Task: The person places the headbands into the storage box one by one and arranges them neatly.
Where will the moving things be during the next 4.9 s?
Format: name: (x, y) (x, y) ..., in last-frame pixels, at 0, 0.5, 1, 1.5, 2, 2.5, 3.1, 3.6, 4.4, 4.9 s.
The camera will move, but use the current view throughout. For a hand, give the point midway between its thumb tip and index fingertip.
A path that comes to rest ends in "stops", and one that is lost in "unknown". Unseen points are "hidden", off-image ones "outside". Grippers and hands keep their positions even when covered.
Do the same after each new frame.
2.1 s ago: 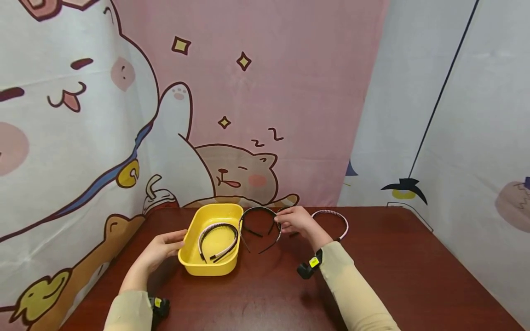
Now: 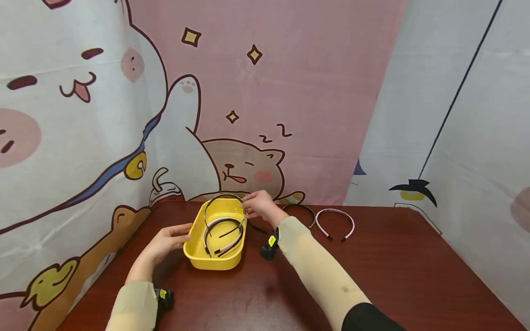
black toothed headband: (225, 214) (221, 218) (220, 221) (220, 226) (222, 230) (224, 235) stops
right hand: (246, 204) (242, 208) (240, 211) (239, 215) (240, 216) (251, 212) (291, 212) (317, 207) (346, 202) (357, 208)

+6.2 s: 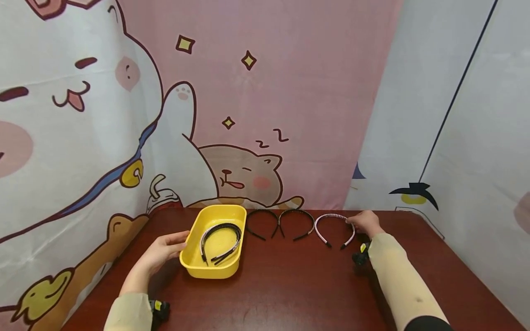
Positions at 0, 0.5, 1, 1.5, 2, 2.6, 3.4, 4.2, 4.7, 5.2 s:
pink headband: (335, 230) (335, 231) (333, 230) (336, 222) (334, 219) (328, 218) (317, 218) (307, 217) (299, 216) (289, 216)
right hand: (356, 225) (355, 224) (355, 220) (358, 212) (355, 211) (351, 208) (339, 209) (329, 207) (321, 206) (311, 206)

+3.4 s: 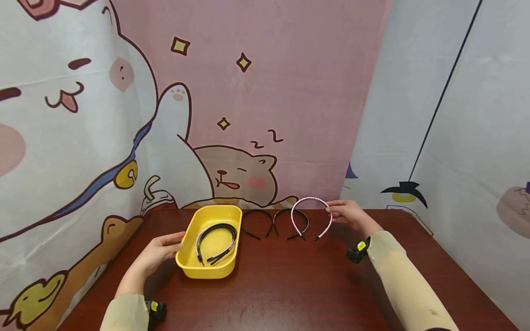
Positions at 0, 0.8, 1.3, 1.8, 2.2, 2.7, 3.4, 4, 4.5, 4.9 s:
pink headband: (311, 217) (302, 216) (294, 215) (284, 215) (279, 214) (271, 209) (257, 210) (241, 211) (231, 216) (221, 219)
right hand: (333, 208) (323, 206) (315, 205) (306, 205) (300, 204) (293, 200) (278, 202) (263, 203) (252, 206) (244, 209)

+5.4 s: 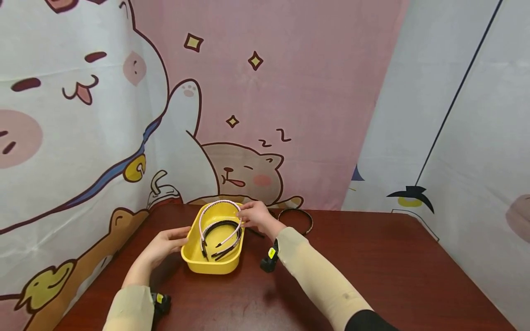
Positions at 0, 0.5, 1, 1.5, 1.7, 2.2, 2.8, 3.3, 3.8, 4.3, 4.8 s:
pink headband: (220, 222) (216, 227) (220, 229) (222, 236) stops
right hand: (242, 213) (238, 218) (239, 220) (248, 218) (253, 215) (271, 212) (305, 211) (321, 215) (319, 216) (316, 218) (316, 220)

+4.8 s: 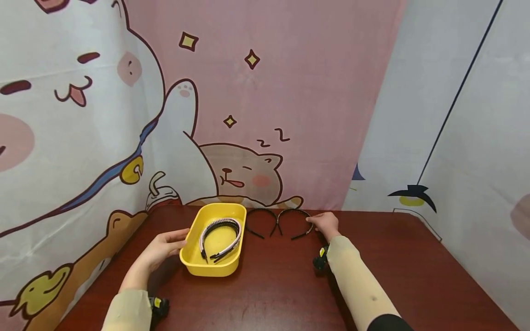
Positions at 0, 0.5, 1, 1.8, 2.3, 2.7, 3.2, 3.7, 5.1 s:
thin dark headband: (296, 223) (297, 224) (299, 225) (298, 227) (299, 233) (300, 235) (301, 223) (297, 216) (277, 214)
right hand: (316, 221) (317, 221) (320, 220) (319, 219) (318, 222) (318, 221) (321, 211) (319, 206) (298, 203)

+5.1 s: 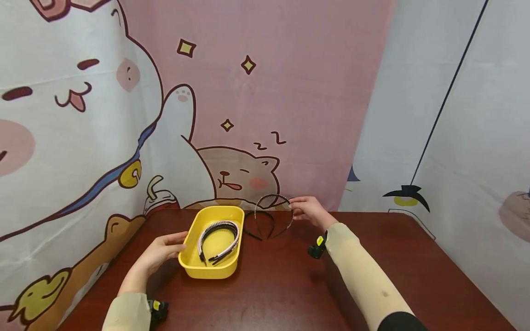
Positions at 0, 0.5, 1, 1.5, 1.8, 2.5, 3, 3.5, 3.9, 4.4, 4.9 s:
thin dark headband: (274, 215) (270, 208) (261, 208) (251, 212) (246, 212) (235, 213) (229, 216) (224, 220) (219, 226) (218, 229) (217, 231)
right hand: (295, 204) (291, 199) (283, 199) (272, 201) (267, 202) (256, 201) (250, 204) (245, 208) (240, 213) (239, 216) (236, 219)

